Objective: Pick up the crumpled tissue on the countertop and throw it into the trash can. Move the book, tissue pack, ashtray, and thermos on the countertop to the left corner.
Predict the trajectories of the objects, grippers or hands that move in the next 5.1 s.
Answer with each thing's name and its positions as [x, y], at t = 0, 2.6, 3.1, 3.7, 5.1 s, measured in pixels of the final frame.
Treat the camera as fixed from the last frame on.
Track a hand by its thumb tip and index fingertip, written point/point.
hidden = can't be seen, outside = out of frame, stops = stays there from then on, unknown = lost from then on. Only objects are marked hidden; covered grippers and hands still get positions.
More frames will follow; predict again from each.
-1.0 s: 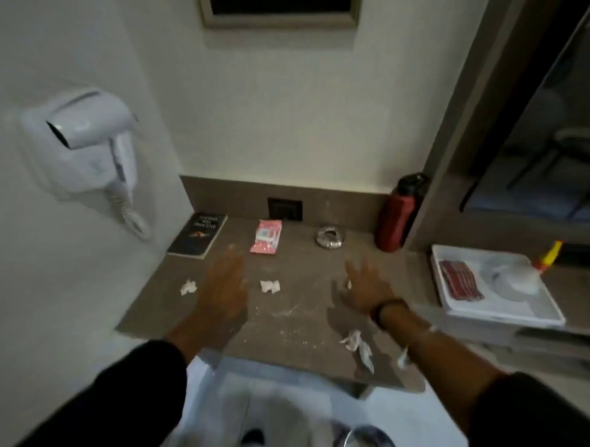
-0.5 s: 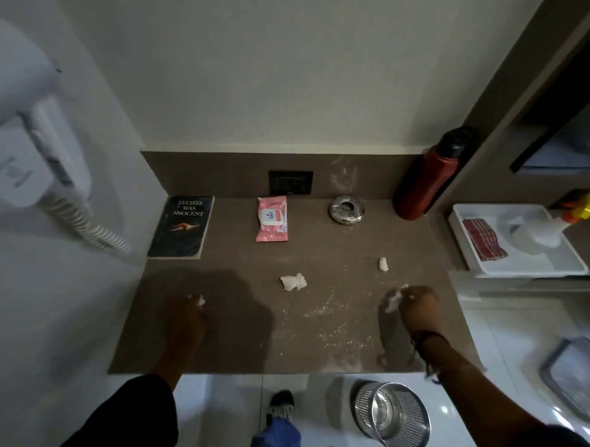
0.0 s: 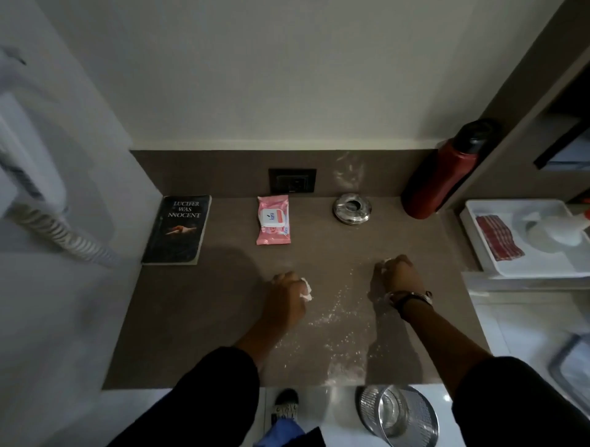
pink tissue pack: [274, 219] [185, 210] stops
round steel ashtray: [352, 209] [300, 217] [172, 247] stops
red thermos with black lid: [445, 172] hidden hidden [454, 170] [232, 198]
left hand: [301, 303]/[305, 303] [175, 236]/[168, 221] [183, 293]/[177, 282] [278, 271]/[260, 267] [412, 265]/[383, 237]
right hand: [388, 271]/[384, 272] [287, 228]/[302, 211] [171, 273]/[176, 237] [410, 187]/[442, 194] [524, 244]/[541, 246]

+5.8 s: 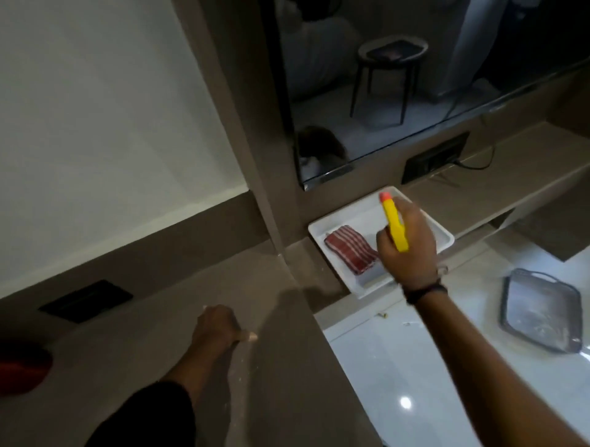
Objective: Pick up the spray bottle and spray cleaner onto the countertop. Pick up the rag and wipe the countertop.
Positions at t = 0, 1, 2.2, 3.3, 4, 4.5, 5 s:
spray bottle with yellow trigger: [398, 235] outside [404, 210] [406, 217] stops
red striped rag: [351, 248] [351, 248] [351, 248] [340, 249] [304, 342] [239, 411] outside
left hand: [262, 336]/[230, 332] outside [224, 314]/[222, 305] [226, 322]/[211, 303] [131, 352]/[142, 343] outside outside
right hand: [387, 228]/[392, 202] outside [390, 180]/[396, 186] [329, 254]/[343, 249] [292, 366]/[300, 349] [209, 433]/[264, 387] outside

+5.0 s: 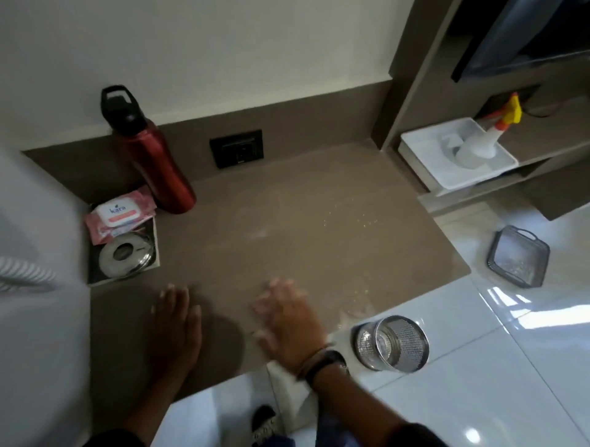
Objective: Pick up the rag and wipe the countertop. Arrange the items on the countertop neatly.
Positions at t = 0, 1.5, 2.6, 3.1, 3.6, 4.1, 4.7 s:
red striped rag: [272, 300] [394, 267] [413, 269] [447, 153] [432, 147] hidden hidden
left hand: [194, 309]/[182, 295] [209, 308]/[186, 300] [374, 259]/[368, 269] [446, 153]/[440, 156] [452, 145]/[457, 150] [218, 210]/[206, 206] [155, 253]/[117, 244]
right hand: [260, 334]/[260, 301] [387, 275]/[403, 258] [418, 276]/[405, 256] [459, 156]/[451, 153] [441, 163]/[442, 160] [277, 183]/[275, 165] [150, 186]/[173, 165]

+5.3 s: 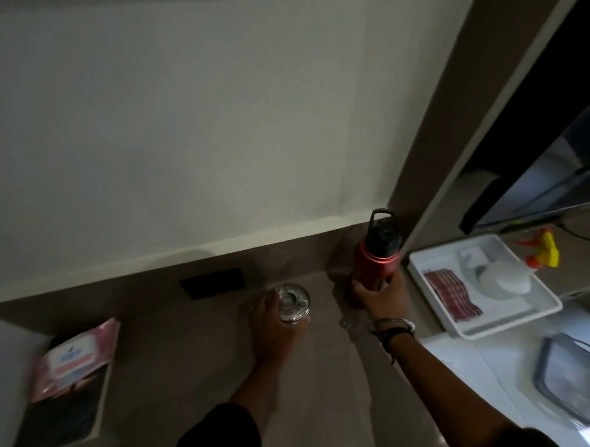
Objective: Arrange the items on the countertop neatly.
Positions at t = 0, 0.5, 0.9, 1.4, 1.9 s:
pink tissue pack: [76, 359] [76, 359] [76, 359] [68, 363] [174, 326]
round steel ashtray: [290, 302] [296, 296] [278, 301] [268, 305] [268, 305]
red thermos with black lid: [377, 258] [388, 239] [382, 247] [353, 262] [321, 280]
left hand: [310, 320]/[284, 294] [311, 315]/[281, 291] [285, 329]/[256, 301] outside/[132, 445] outside
right hand: [351, 284]/[379, 267] [361, 263]/[386, 257] [354, 289]/[380, 288] [76, 381]/[66, 347] [150, 345]/[186, 316]

